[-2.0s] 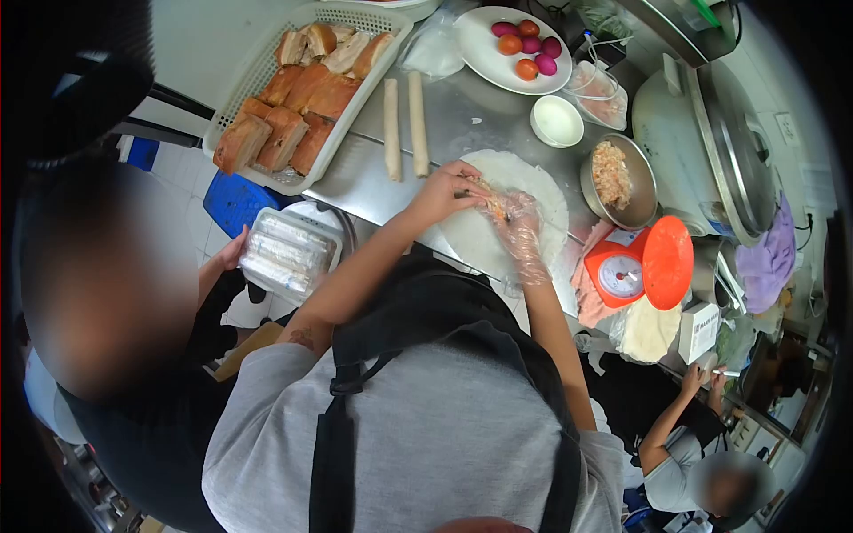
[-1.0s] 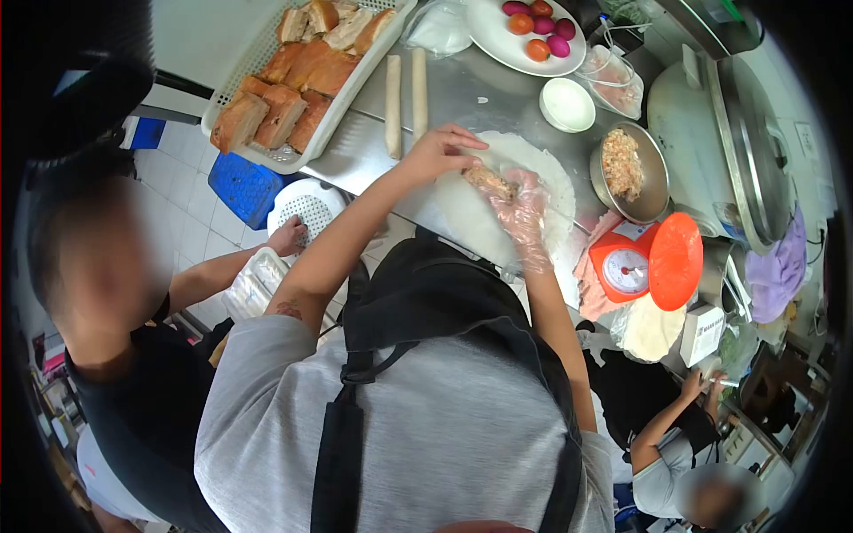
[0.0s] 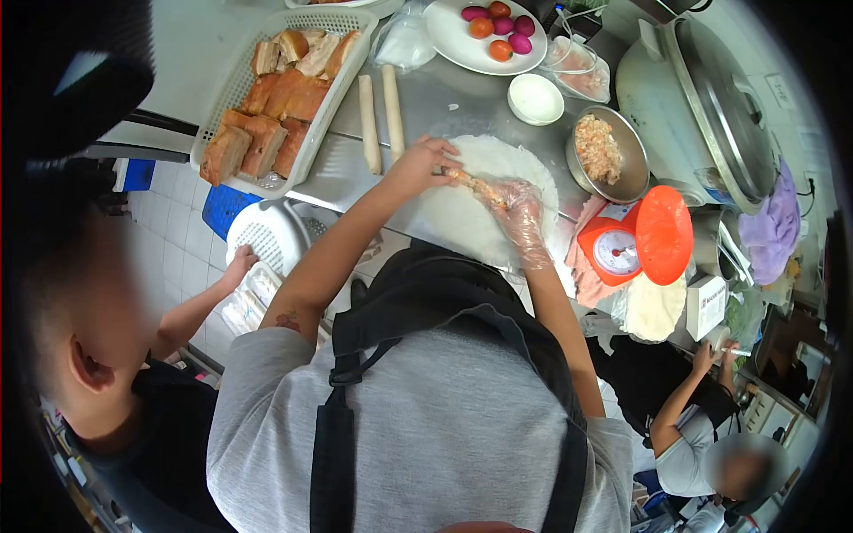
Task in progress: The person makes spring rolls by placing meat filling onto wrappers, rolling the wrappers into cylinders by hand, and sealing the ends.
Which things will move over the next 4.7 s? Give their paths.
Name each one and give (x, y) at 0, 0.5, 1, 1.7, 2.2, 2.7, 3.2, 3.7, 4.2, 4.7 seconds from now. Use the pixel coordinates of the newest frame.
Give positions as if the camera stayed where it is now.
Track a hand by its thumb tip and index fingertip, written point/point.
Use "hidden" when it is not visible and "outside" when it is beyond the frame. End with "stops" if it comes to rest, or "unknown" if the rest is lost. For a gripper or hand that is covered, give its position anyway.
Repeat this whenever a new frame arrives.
portion of minced meat filling: (480, 189) (462, 176) (480, 188) (492, 195) (497, 195) (502, 198) (495, 196) (507, 202) stops
left hand: (451, 187)/(460, 163) (450, 176)/(453, 166) (450, 189)/(460, 169) (474, 195)/(486, 180) (484, 204)/(495, 183) (494, 203)/(501, 195) (488, 202)/(497, 189) (495, 207)/(501, 190) (505, 209)/(509, 197) (500, 205)/(507, 188)
right hand: (477, 205)/(486, 180) (451, 183)/(461, 171) (486, 204)/(494, 178) (488, 193)/(497, 181) (500, 210)/(510, 184) (506, 215)/(517, 195) (493, 207)/(503, 195) (518, 218)/(524, 199) stops

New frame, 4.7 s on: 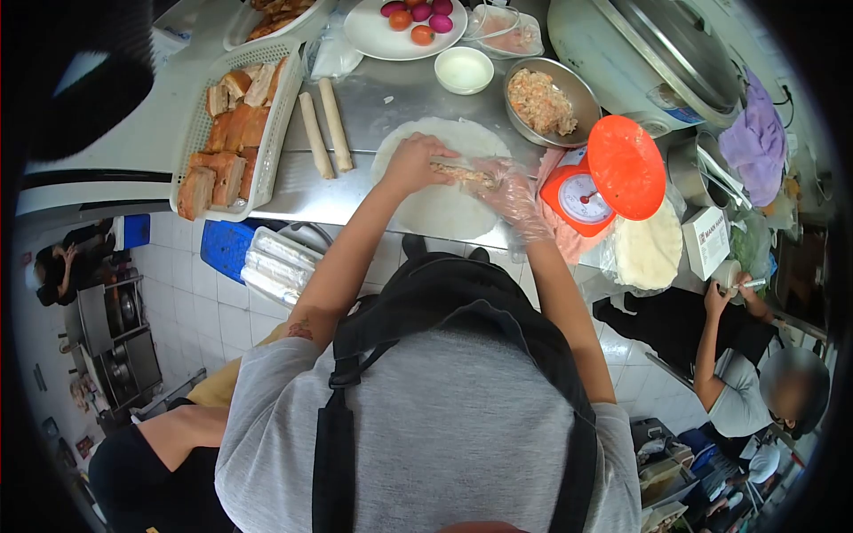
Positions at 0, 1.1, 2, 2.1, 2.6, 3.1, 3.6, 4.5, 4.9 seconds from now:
portion of minced meat filling: (464, 175) (473, 175) (403, 160) (403, 160) (403, 160) (478, 177) (447, 172) (421, 163) (414, 159)
left hand: (450, 179)/(453, 161) (480, 188)/(485, 172) unknown
right hand: (470, 186)/(475, 169) (491, 190)/(493, 174) (489, 200)/(500, 174) (496, 201)/(506, 176) (509, 204)/(517, 184) (478, 185)/(480, 170) (449, 183)/(448, 162) (410, 174)/(427, 162) (399, 172)/(415, 157)

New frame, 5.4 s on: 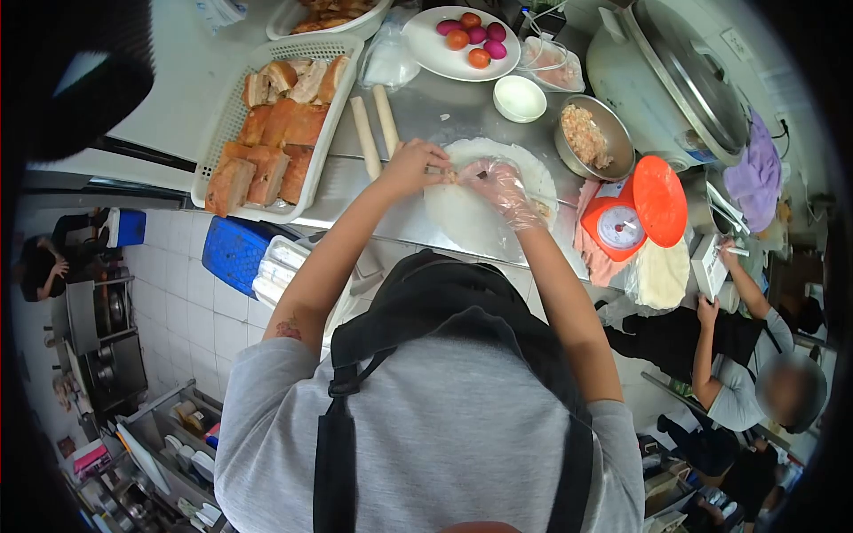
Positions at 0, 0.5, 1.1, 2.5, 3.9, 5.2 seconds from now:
round white spring roll wrapper: (489, 197) (489, 197) (489, 197) (489, 197) (493, 198) (499, 175)
portion of minced meat filling: (456, 177) (460, 179) (464, 180) (507, 196) (504, 192) hidden
left hand: (443, 185)/(447, 169) (439, 181)/(446, 172) (450, 186)/(458, 170) (485, 202)/(496, 179) (463, 247)/(475, 233) (453, 162)/(498, 136)
right hand: (458, 182)/(467, 170) (448, 185)/(454, 169) (456, 192)/(461, 176) (530, 213)/(532, 198) (537, 234)/(534, 222) (491, 184)/(491, 172)

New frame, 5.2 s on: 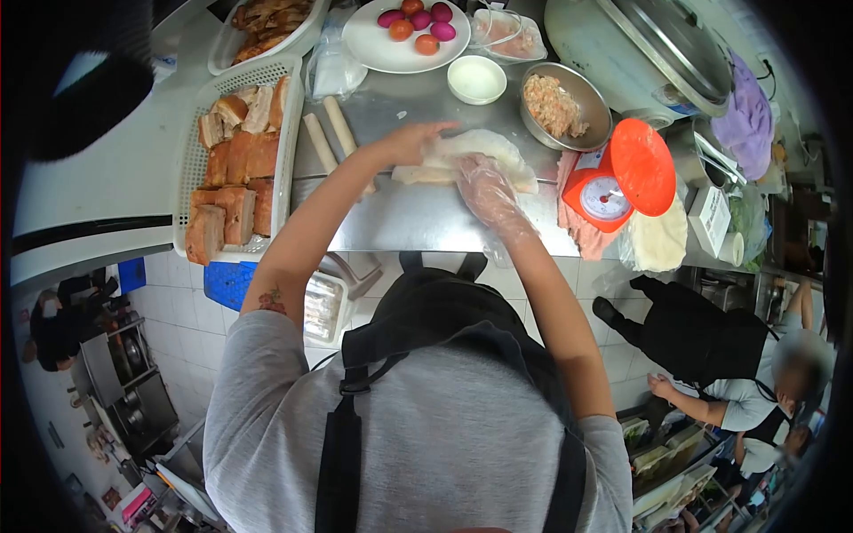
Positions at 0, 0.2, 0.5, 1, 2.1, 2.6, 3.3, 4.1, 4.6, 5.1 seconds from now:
round white spring roll wrapper: (469, 163) (466, 165) (464, 169) (468, 175) (462, 179) (479, 181) (480, 194) (474, 190) (465, 181) (460, 184)
left hand: (417, 161)/(459, 125) (414, 167)/(459, 122) (418, 179)/(457, 126) (434, 163)/(447, 121) (434, 183)/(458, 128) (468, 190)/(487, 139) (462, 199)/(491, 148) (442, 179)/(447, 140) (436, 184)/(434, 168) (420, 208)/(421, 191)
right hand: (460, 177)/(458, 164) (461, 186)/(459, 174) (444, 195)/(445, 177) (418, 197)/(424, 177) (478, 209)/(481, 191) (496, 209)/(497, 189) (488, 225)/(487, 204) (511, 189)/(525, 154) (503, 181)/(507, 170) (504, 212)/(508, 198)

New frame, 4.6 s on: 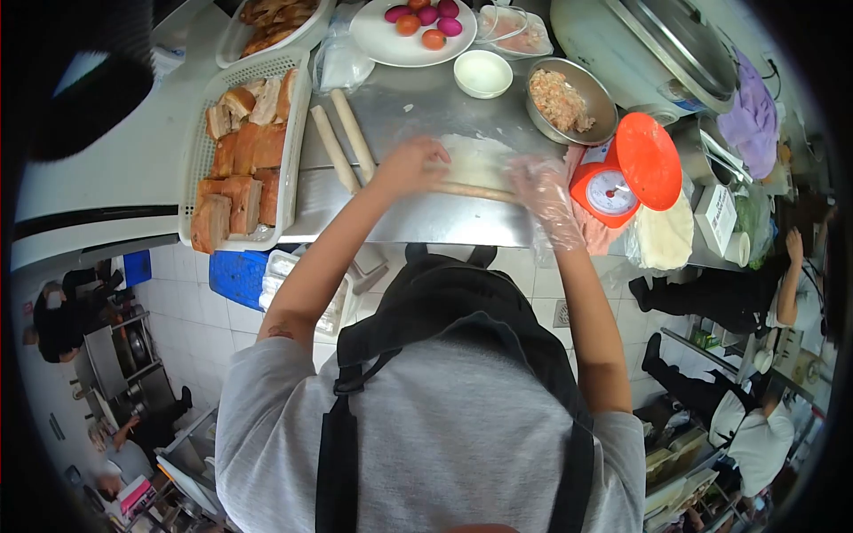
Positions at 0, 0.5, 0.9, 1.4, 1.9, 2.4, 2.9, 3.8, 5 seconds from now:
round white spring roll wrapper: (471, 173) (466, 177) (474, 171) (471, 172) (476, 174) (468, 173) (460, 167) (491, 179) (458, 170)
left hand: (442, 175)/(440, 160) (426, 200)/(427, 183) (414, 181)/(419, 171) (455, 200)/(471, 181) (455, 186)/(465, 162) (442, 181)/(452, 148) (446, 174)/(453, 143) (449, 178)/(451, 158) (434, 187)/(446, 168)
right hand: (509, 174)/(513, 163) (510, 205)/(514, 191) (527, 191)/(539, 183) (489, 199)/(492, 189) (502, 179)/(507, 172) (480, 191)/(479, 177) (470, 172)/(466, 164) (530, 214)/(540, 196) (458, 192)/(433, 149)

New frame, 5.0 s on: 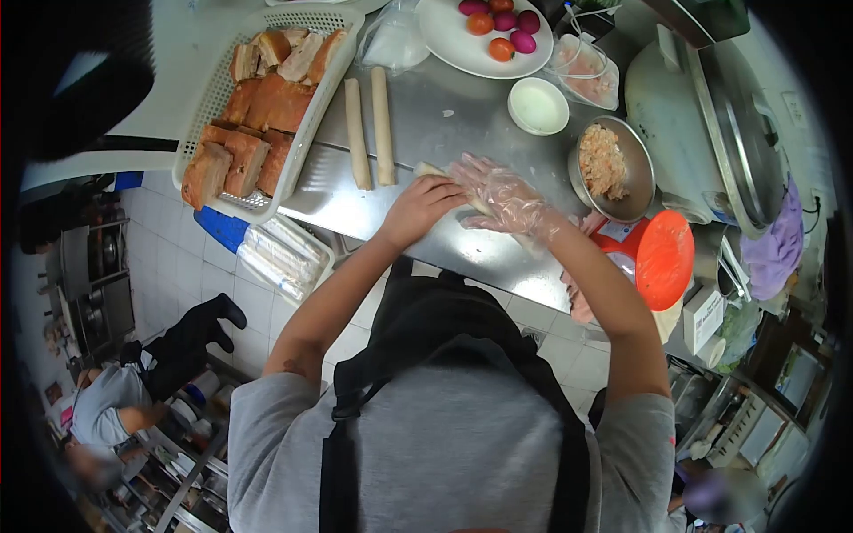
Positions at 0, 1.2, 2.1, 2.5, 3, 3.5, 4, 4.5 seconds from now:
round white spring roll wrapper: (477, 201) (486, 210) (477, 210) (484, 211) (490, 219) (477, 224) (473, 218) (469, 205)
left hand: (447, 210)/(465, 195) (447, 209)/(465, 196) (448, 211)/(462, 201) (454, 203)/(469, 195) (467, 214)/(476, 200) (456, 220)/(461, 209) (461, 216)/(478, 206) (462, 204)/(488, 189)
right hand: (469, 222)/(459, 171) (524, 281)/(527, 225) (471, 235)/(457, 171) (500, 269)/(508, 208) (509, 284)/(529, 242) (479, 239)/(485, 222) (486, 228)/(494, 225) (484, 219)/(492, 217)

